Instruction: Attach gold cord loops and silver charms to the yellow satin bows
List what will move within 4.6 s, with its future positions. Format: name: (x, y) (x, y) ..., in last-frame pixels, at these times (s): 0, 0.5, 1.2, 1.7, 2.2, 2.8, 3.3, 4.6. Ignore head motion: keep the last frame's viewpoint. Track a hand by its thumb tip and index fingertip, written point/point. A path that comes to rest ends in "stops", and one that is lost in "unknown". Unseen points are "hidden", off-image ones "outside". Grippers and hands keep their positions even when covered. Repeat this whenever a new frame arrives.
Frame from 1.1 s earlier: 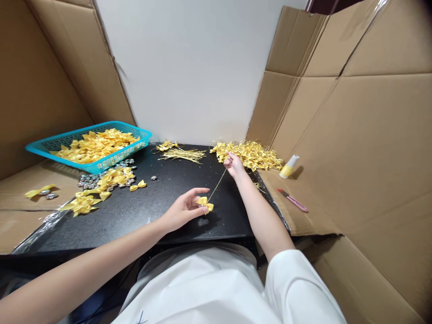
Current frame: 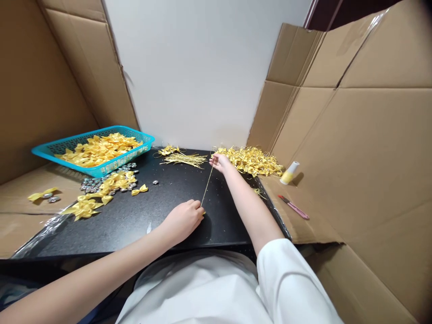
long thin gold thread: (207, 184) (205, 186) (202, 188) (200, 194) stops
left hand: (203, 215)/(200, 220) (203, 223)/(208, 212) (203, 223)/(213, 217) (188, 202)/(190, 200) (192, 182)/(187, 179) (193, 172)/(194, 187) (195, 171)/(193, 184) (205, 177)/(207, 179)

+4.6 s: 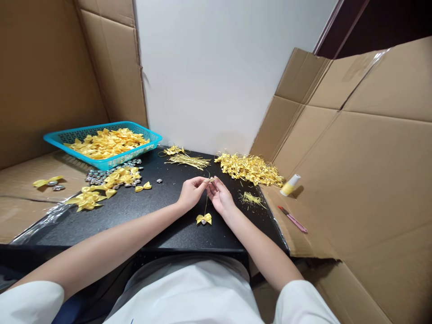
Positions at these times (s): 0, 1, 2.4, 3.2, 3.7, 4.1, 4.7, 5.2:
yellow satin bow with silver charm: (204, 219) (204, 219) (204, 219) (204, 219) (204, 219) (204, 219) (206, 217) (209, 210)
gold cord piece: (209, 180) (212, 182) (210, 186) (211, 188) (211, 189) (212, 186) (209, 216) (209, 216)
left hand: (211, 180)/(211, 183) (214, 183)/(213, 184) (211, 183)/(210, 185) (212, 185)/(211, 186) (212, 186)/(210, 187) (205, 202)/(205, 200) (205, 219)/(202, 219) (209, 208)/(207, 209)
right hand: (213, 179)/(215, 178) (213, 180)/(217, 179) (214, 183)/(213, 184) (215, 184)/(214, 190) (215, 185)/(214, 190) (217, 186)/(215, 191) (209, 217)/(209, 220) (215, 211)/(212, 217)

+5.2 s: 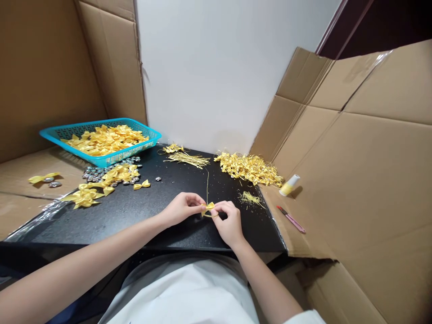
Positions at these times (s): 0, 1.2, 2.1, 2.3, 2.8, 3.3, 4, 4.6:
yellow satin bow with silver charm: (208, 209) (209, 209) (203, 208) (201, 204) (204, 199) (204, 196) (197, 232) (198, 233)
gold cord piece: (208, 215) (208, 214) (203, 205) (203, 197) (199, 194) (199, 193) (187, 221) (186, 224)
long thin gold thread: (207, 187) (207, 187) (206, 186) (203, 187) (229, 206) (223, 219) (214, 225) (192, 197)
left hand: (208, 207)/(205, 208) (210, 211)/(206, 213) (207, 210)/(201, 215) (207, 206)/(200, 210) (204, 199)/(200, 204) (204, 196)/(199, 198) (196, 228)/(195, 228) (198, 234)/(192, 232)
right hand: (214, 210)/(211, 216) (212, 209)/(211, 215) (208, 203)/(205, 209) (208, 202)/(206, 208) (249, 209)/(243, 216) (269, 230)/(262, 240) (217, 201)/(218, 205) (214, 179)/(213, 184)

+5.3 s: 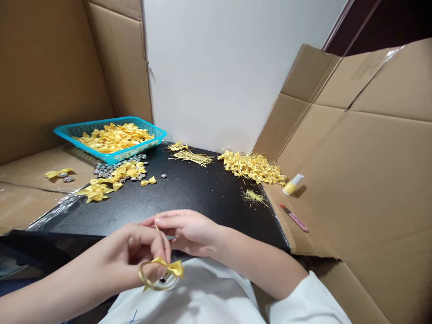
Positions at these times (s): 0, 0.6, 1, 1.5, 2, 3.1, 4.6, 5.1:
yellow satin bow with silver charm: (166, 271) (196, 211) (202, 191) (200, 182) (207, 190) (209, 201) (209, 204) (210, 206)
gold cord piece: (153, 277) (192, 196) (193, 189) (191, 178) (192, 186) (198, 194) stops
long thin gold thread: (158, 229) (206, 201) (229, 187) (225, 210) (215, 205) (221, 203) (218, 209) (218, 212)
left hand: (169, 268)/(156, 275) (200, 211)/(191, 215) (205, 193)/(197, 197) (201, 183)/(196, 187) (207, 195)/(207, 194) (209, 202)/(205, 204) (210, 206)/(205, 209) (211, 207)/(206, 210)

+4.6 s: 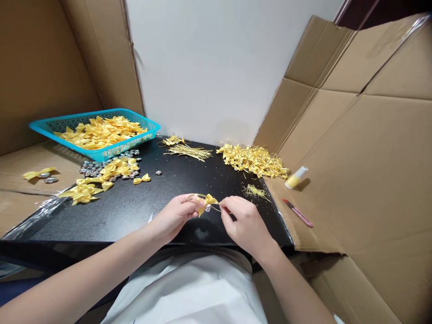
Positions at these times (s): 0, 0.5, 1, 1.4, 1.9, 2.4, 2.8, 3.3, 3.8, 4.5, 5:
yellow satin bow with silver charm: (207, 203) (208, 205) (207, 207) (207, 209) (206, 208) (210, 208) (211, 209) (214, 209) (209, 215) (205, 212) (203, 207)
gold cord piece: (198, 195) (198, 193) (194, 201) (194, 202) (194, 200) (199, 204) (196, 211) (199, 216) (196, 235) (204, 200) (198, 194)
long thin gold thread: (217, 208) (216, 212) (216, 213) (216, 214) (214, 215) (214, 221) hidden hidden hidden hidden hidden
left hand: (208, 205)/(202, 209) (209, 207)/(203, 209) (207, 209)/(201, 210) (208, 210)/(199, 214) (208, 210)/(199, 213) (211, 208)/(199, 218) (210, 212)/(207, 213) (213, 213)/(208, 214) (209, 225)/(205, 224) (211, 212)/(201, 220) (210, 207)/(199, 215)
right hand: (225, 207)/(220, 217) (226, 208)/(224, 219) (223, 209)/(223, 219) (224, 210)/(224, 221) (221, 211)/(219, 221) (214, 211)/(213, 216) (213, 212)/(211, 216) (208, 231)/(204, 224) (204, 238)/(198, 231) (213, 211)/(212, 206) (211, 204)/(207, 207)

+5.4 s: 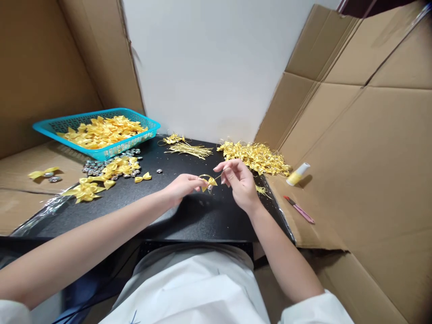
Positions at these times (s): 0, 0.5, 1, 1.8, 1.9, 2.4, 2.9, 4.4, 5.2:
long thin gold thread: (218, 176) (225, 171) (225, 173) (212, 201) stops
right hand: (225, 167)/(225, 172) (246, 154)/(247, 156) (277, 131)/(282, 134) (215, 181)/(213, 182) (212, 184)/(210, 186) (211, 188)/(211, 192) (212, 188)/(212, 193) (211, 187)/(211, 190) (210, 185)/(210, 188)

